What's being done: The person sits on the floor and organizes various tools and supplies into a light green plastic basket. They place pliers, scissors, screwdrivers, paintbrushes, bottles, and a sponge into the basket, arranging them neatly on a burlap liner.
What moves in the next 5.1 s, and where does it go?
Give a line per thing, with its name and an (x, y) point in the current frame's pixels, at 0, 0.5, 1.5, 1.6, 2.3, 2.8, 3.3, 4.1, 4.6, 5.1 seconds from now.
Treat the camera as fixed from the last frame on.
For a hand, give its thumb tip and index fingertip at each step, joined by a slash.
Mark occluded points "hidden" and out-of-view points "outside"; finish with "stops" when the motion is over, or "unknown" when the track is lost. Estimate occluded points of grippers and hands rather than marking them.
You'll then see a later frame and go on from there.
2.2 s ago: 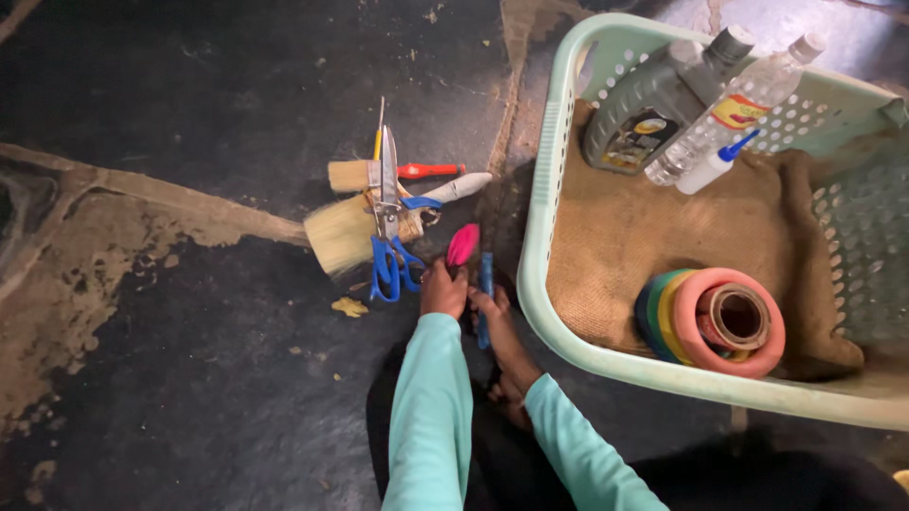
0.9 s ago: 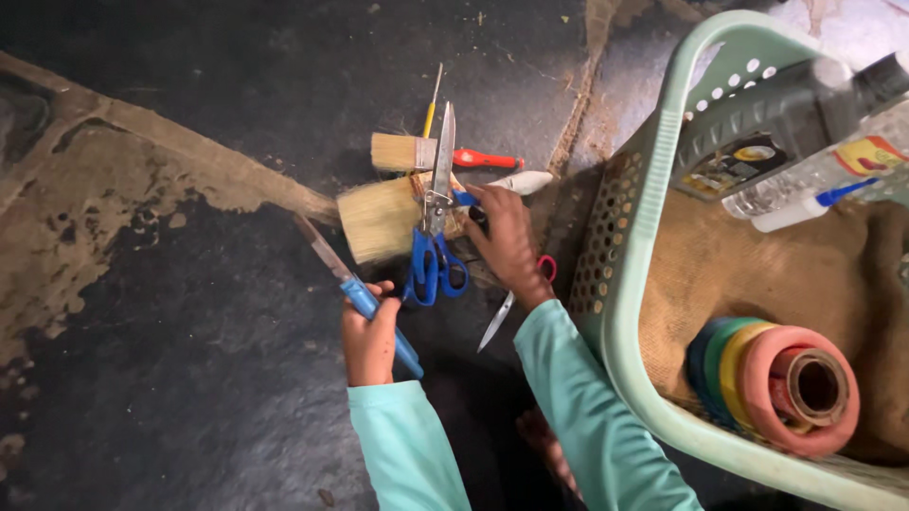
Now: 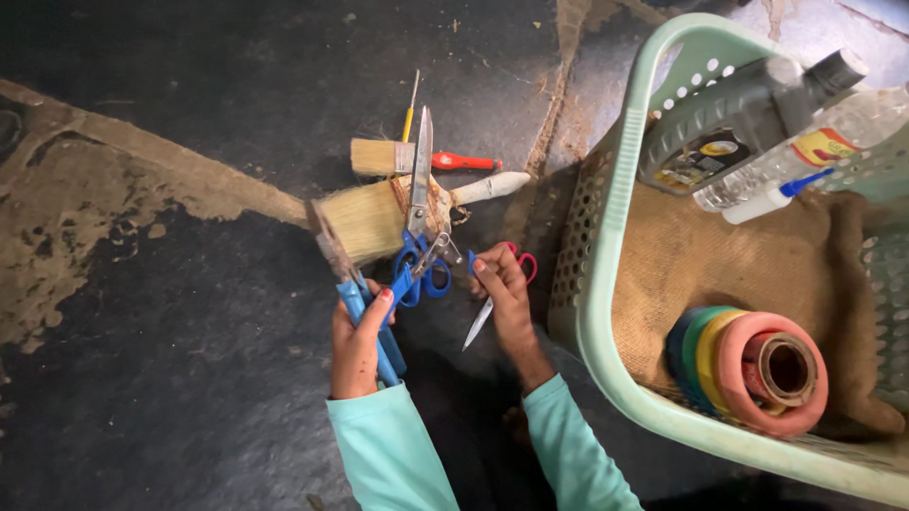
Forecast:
pliers with light blue handles: (354, 294) (362, 297) (330, 318) (336, 325) outside (539, 398) (694, 270) (709, 245) (706, 247) (690, 248)
small spring cutter with blue handles: (438, 255) (403, 261) (375, 257) (379, 262) (372, 350) (633, 302) (740, 278) (697, 275) (697, 276) (677, 274)
large scissors with blue handles: (418, 213) (418, 213) (432, 236) (430, 241) (448, 337) (675, 498) outside outside outside outside
left hand: (389, 292)/(385, 295) (394, 312)/(387, 303) (380, 332)/(372, 314) (388, 342)/(378, 333) (387, 491)/(373, 414) (582, 421)/(553, 337) (701, 291)/(693, 280) (691, 253)/(704, 235) (684, 268)/(702, 230) (661, 258)/(695, 229)
right hand: (480, 265)/(482, 265) (471, 256)/(468, 250) (438, 296)/(455, 261) (438, 311)/(454, 269) (481, 443)/(488, 382) outside outside outside outside outside

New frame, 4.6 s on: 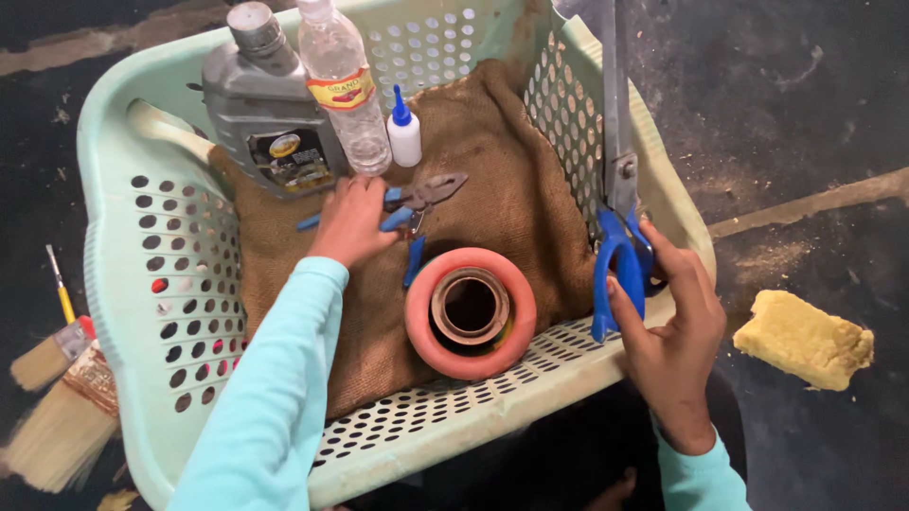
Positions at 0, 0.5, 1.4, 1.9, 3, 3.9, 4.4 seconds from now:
pliers with light blue handles: (398, 203) (390, 212) (466, 149) (461, 151) (450, 164) (485, 173) (488, 173)
small spring cutter with blue handles: (416, 231) (407, 239) (513, 166) (510, 173) (507, 175) (507, 180) (477, 183)
large scissors with blue handles: (621, 177) (615, 175) (625, 173) (630, 172) (634, 170) (638, 168) (624, 167)
left hand: (400, 235)/(380, 191) (379, 238)/(377, 193) (476, 176)/(454, 165) (470, 178)/(431, 166) (467, 190)/(420, 171) (468, 198)/(459, 180) (471, 193)/(471, 188)
right hand: (607, 278)/(644, 221) (606, 278)/(643, 223) (613, 272)/(653, 218) (615, 271)/(656, 220) (620, 269)/(663, 217) (622, 267)/(665, 214) (613, 268)/(651, 220)

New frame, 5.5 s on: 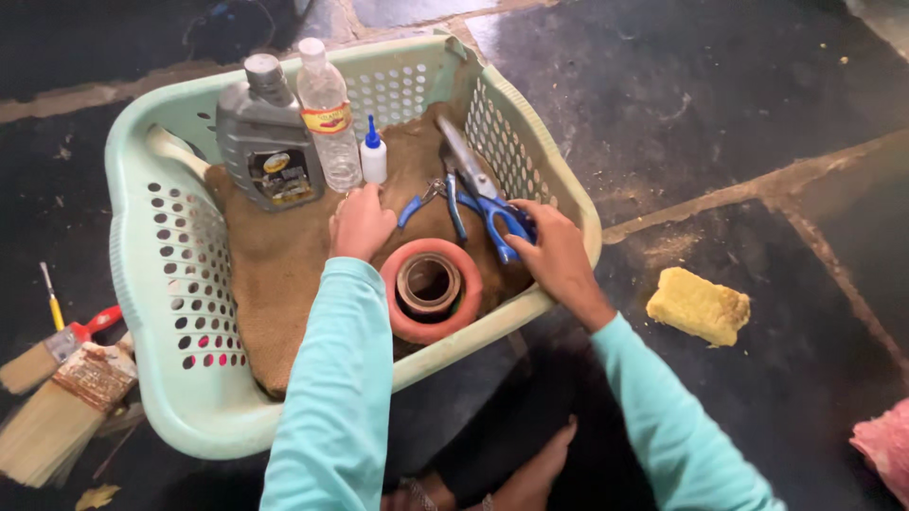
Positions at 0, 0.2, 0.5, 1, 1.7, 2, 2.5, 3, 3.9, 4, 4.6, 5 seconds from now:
large scissors with blue handles: (481, 187) (466, 203) (436, 189) (423, 193) (420, 195) (421, 186) (411, 192) (419, 193) (424, 186) (422, 184) (428, 184) (430, 182)
left hand: (387, 209)/(379, 187) (389, 209)/(382, 191) (400, 221)/(393, 209) (427, 225)/(416, 219) (425, 252)/(426, 248) (423, 252)/(424, 247) (424, 253)/(416, 251) (427, 248)/(425, 250) (422, 251)/(437, 234) (426, 253)/(442, 236) stops
right hand: (510, 239)/(515, 205) (493, 231)/(489, 208) (447, 207)/(461, 192) (431, 221)/(449, 200) (434, 214)/(446, 202) (426, 203)/(431, 209) (410, 214)/(429, 206) (429, 219)/(442, 193) (443, 216)/(451, 199) (442, 213)/(448, 198) (442, 209)/(449, 187) (443, 216)/(451, 204)

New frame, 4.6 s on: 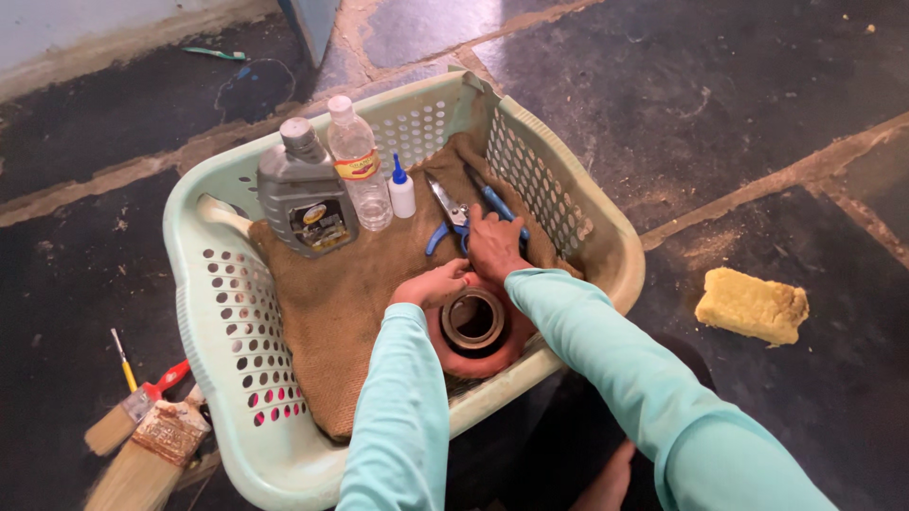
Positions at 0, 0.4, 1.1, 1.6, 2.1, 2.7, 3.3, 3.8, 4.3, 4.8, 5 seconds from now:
pliers with light blue handles: (491, 199) (491, 199) (491, 199) (488, 208) (487, 210) (480, 202) (478, 201) (489, 191) (496, 164) (495, 200) (495, 200)
large scissors with blue handles: (457, 214) (459, 212) (463, 228) stops
left hand: (466, 283)/(468, 263) (467, 284)/(475, 264) (470, 285)/(472, 268) (469, 283)/(473, 272) (468, 285)/(472, 273) (467, 282)/(471, 272) (468, 281)/(473, 275) (468, 280)/(470, 273) (470, 280)/(468, 278) stops
right hand: (474, 237)/(478, 214) (475, 243)/(482, 230) (480, 241)/(489, 230) (495, 229)/(500, 209) (495, 236)/(505, 223) (483, 224)/(496, 207) (480, 229)/(495, 216) (477, 203)/(485, 211) (499, 179)/(507, 174) (469, 228)/(472, 212) (468, 249)/(479, 233)

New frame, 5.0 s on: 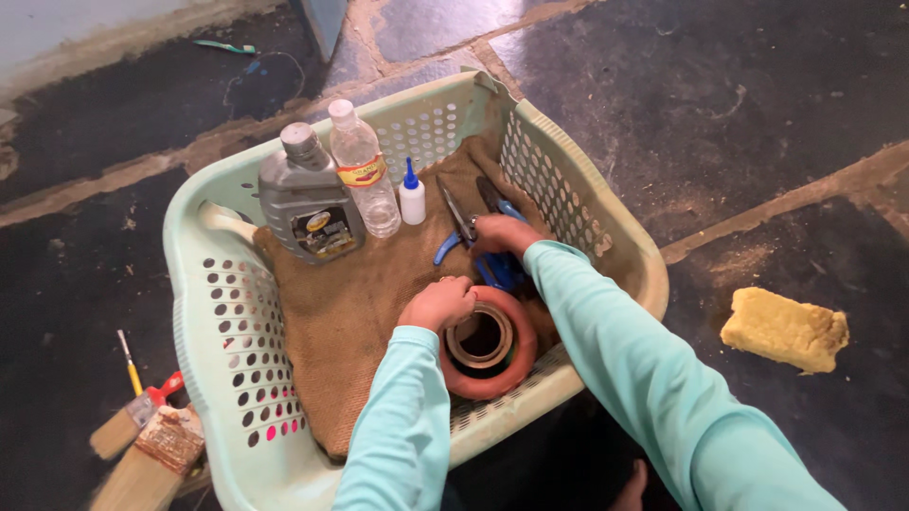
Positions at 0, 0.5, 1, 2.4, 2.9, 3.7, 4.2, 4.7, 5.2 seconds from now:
large scissors with blue handles: (470, 236) (467, 235) (480, 216) (462, 219) (467, 224) (461, 232) (466, 218) (470, 216) (470, 224)
right hand: (473, 257)/(485, 241) (472, 247)/(481, 239) (463, 209)/(484, 203) (457, 252)/(471, 234) (482, 267)/(493, 248) (430, 206)/(437, 189) (493, 274)/(463, 245) (464, 241)/(484, 215) (464, 240)/(484, 221)

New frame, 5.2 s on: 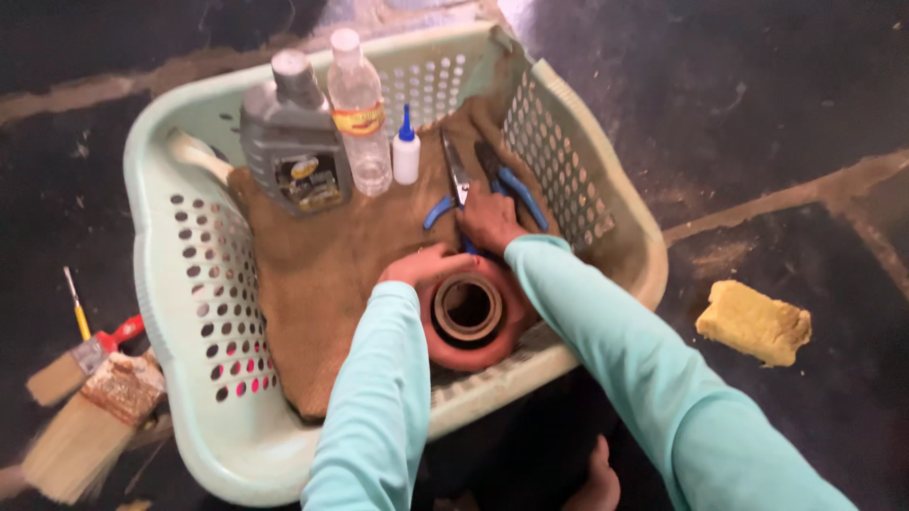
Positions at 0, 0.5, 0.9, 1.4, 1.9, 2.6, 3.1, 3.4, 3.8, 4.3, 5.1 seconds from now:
pliers with light blue handles: (506, 182) (506, 182) (506, 182) (511, 163) (512, 169) (491, 146) (478, 143) (469, 176) (470, 181) (472, 170) (462, 171)
left hand: (473, 263)/(452, 257) (468, 267)/(436, 251) (464, 260)/(435, 248) (469, 264)/(444, 256) (468, 262)/(453, 255) (466, 260)/(456, 257) (462, 260)/(456, 257) (463, 260)/(457, 257) (468, 258)/(458, 256) (458, 280)/(449, 255) (442, 285)/(448, 268)
right hand: (454, 208)/(476, 191) (455, 197)/(481, 184) (458, 202)/(478, 188) (504, 224)/(492, 209) (515, 177)/(516, 162) (503, 160)/(516, 162) (486, 171)/(495, 168) (473, 205)/(489, 183) (491, 204)/(510, 192) (484, 191)/(501, 174) (470, 202)/(474, 177)

